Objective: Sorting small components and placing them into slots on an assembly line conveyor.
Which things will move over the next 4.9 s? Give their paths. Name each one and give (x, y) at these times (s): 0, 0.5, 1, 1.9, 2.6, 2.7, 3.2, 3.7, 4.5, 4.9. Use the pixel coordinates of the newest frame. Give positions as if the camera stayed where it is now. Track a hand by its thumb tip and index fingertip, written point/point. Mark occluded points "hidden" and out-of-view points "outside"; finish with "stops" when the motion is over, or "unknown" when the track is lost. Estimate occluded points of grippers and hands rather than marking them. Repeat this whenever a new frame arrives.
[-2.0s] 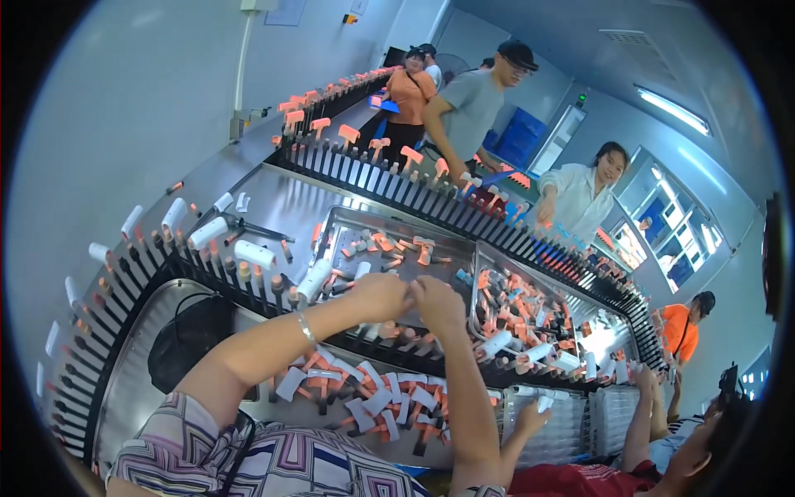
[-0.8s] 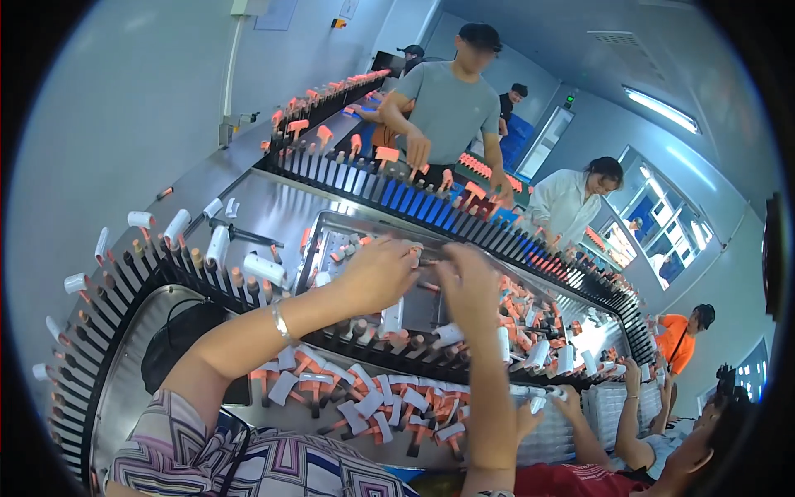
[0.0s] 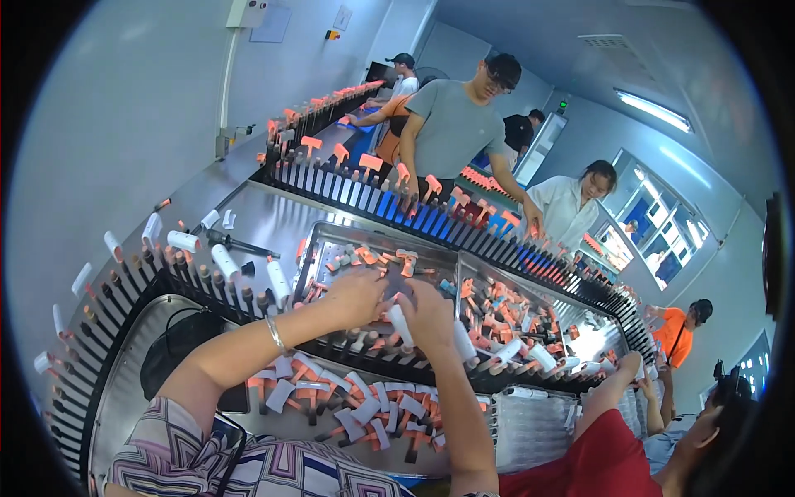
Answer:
left hand: (389, 304)/(385, 286) (434, 322)/(424, 320) (389, 281)/(385, 270) (393, 280)/(391, 265) (404, 308)/(389, 305) (390, 299)/(377, 297) (431, 303)/(425, 296) (383, 301)/(371, 296) (408, 287)/(391, 294) (436, 265)/(429, 261)
right hand: (405, 294)/(411, 282) (440, 314)/(447, 314) (423, 271)/(431, 255) (418, 281)/(424, 266) (411, 286)/(414, 288) (397, 286)/(402, 278) (446, 279)/(451, 273) (394, 286)/(397, 280) (412, 280)/(414, 281) (465, 250)/(469, 245)

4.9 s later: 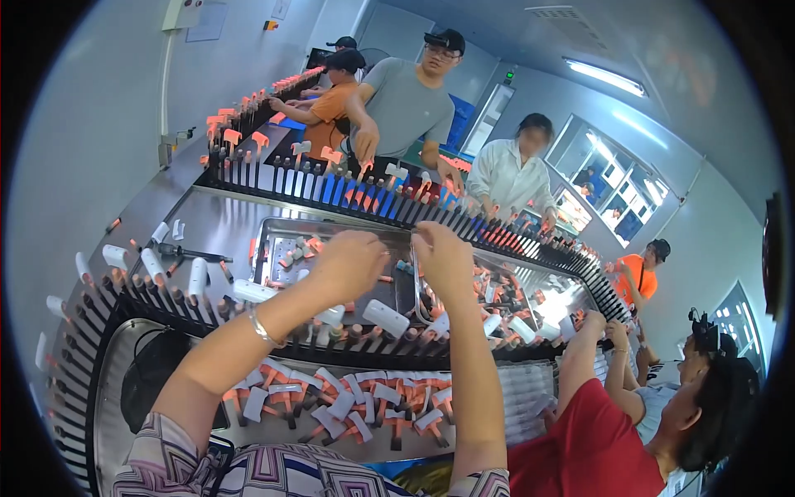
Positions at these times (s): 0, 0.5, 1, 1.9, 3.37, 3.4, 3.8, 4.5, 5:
left hand: (382, 261)/(374, 257) (355, 294)/(341, 295) (392, 277)/(386, 271) (403, 280)/(395, 271) (340, 291)/(331, 284) (343, 288)/(335, 281) (401, 308)/(393, 300) (340, 271)/(336, 262) (360, 307)/(346, 306)
right hand: (410, 240)/(415, 233) (363, 281)/(366, 282) (406, 252)/(410, 252) (422, 257)/(427, 261) (349, 275)/(352, 269) (356, 271)/(360, 264) (404, 273)/(412, 273) (408, 229)/(418, 220) (368, 290)/(377, 288)

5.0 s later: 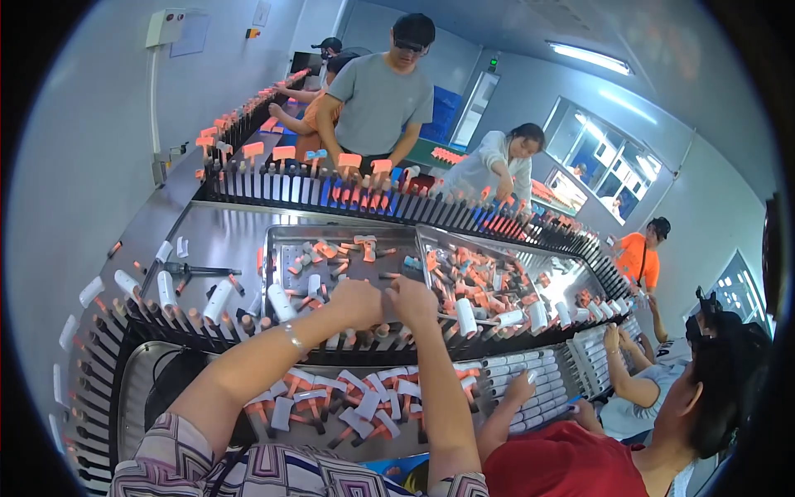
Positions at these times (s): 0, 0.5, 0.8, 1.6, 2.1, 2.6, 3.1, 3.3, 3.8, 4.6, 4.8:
left hand: (383, 309)/(368, 309) (362, 276)/(355, 266) (401, 297)/(391, 298) (408, 286)/(406, 278) (337, 311)/(332, 307) (402, 294)/(394, 291) (341, 291)/(335, 283) (378, 269)/(379, 258) (355, 309)/(349, 304) (383, 296)/(368, 301) (356, 292)/(342, 296)
right hand: (388, 292)/(395, 289) (421, 248)/(430, 239) (404, 295)/(407, 293) (426, 261)/(432, 256) (350, 292)/(353, 282) (416, 278)/(420, 275) (362, 277)/(367, 270) (418, 238)/(422, 233) (364, 281)/(370, 287) (380, 285)/(385, 289) (361, 282)/(367, 282)

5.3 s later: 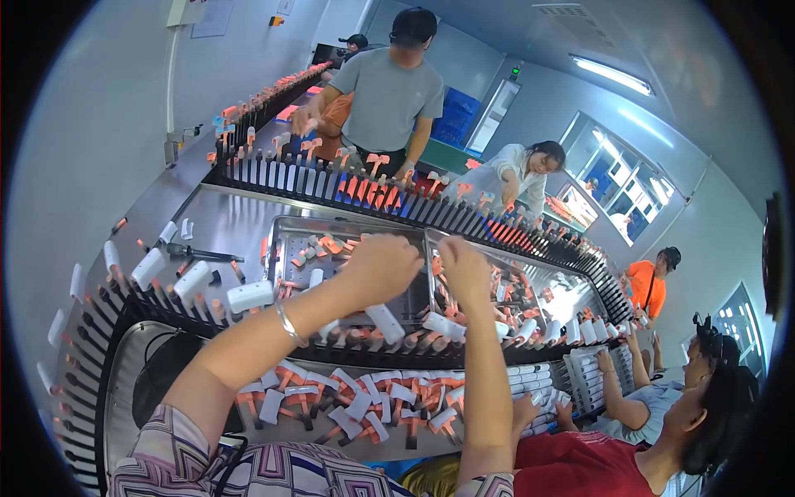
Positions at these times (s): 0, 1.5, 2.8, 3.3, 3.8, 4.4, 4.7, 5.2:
left hand: (413, 268)/(405, 262) (352, 293)/(337, 295) (407, 277)/(399, 270) (346, 285)/(331, 288) (402, 295)/(391, 293) (369, 275)/(356, 271) (407, 285)/(397, 282) (348, 288)/(333, 291)
right hand: (437, 248)/(442, 250) (372, 277)/(376, 271) (428, 257)/(431, 257) (355, 275)/(361, 274) (421, 258)/(423, 261) (396, 255)/(400, 253) (419, 265)/(422, 267) (364, 273)/(366, 272)

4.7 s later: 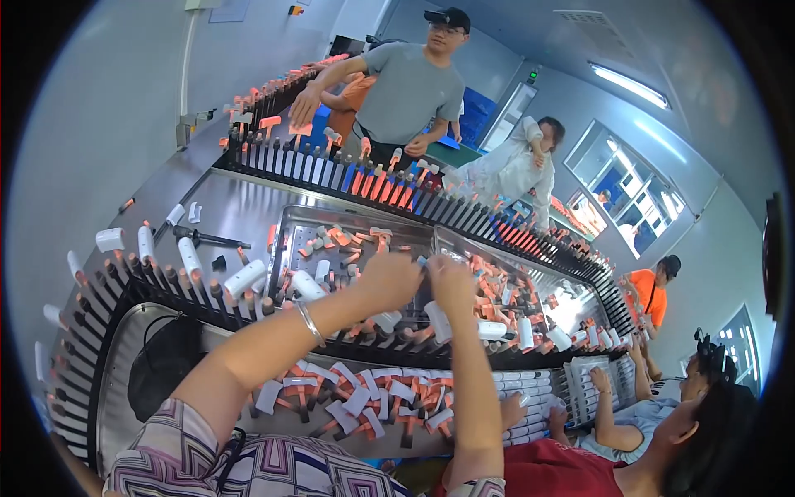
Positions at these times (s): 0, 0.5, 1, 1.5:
left hand: (416, 279)/(405, 276) (356, 279)/(340, 281) (407, 293)/(388, 293) (360, 274)/(341, 275)
right hand: (428, 260)/(431, 263) (374, 264)/(375, 263) (409, 286)/(415, 287) (391, 261)/(395, 257)

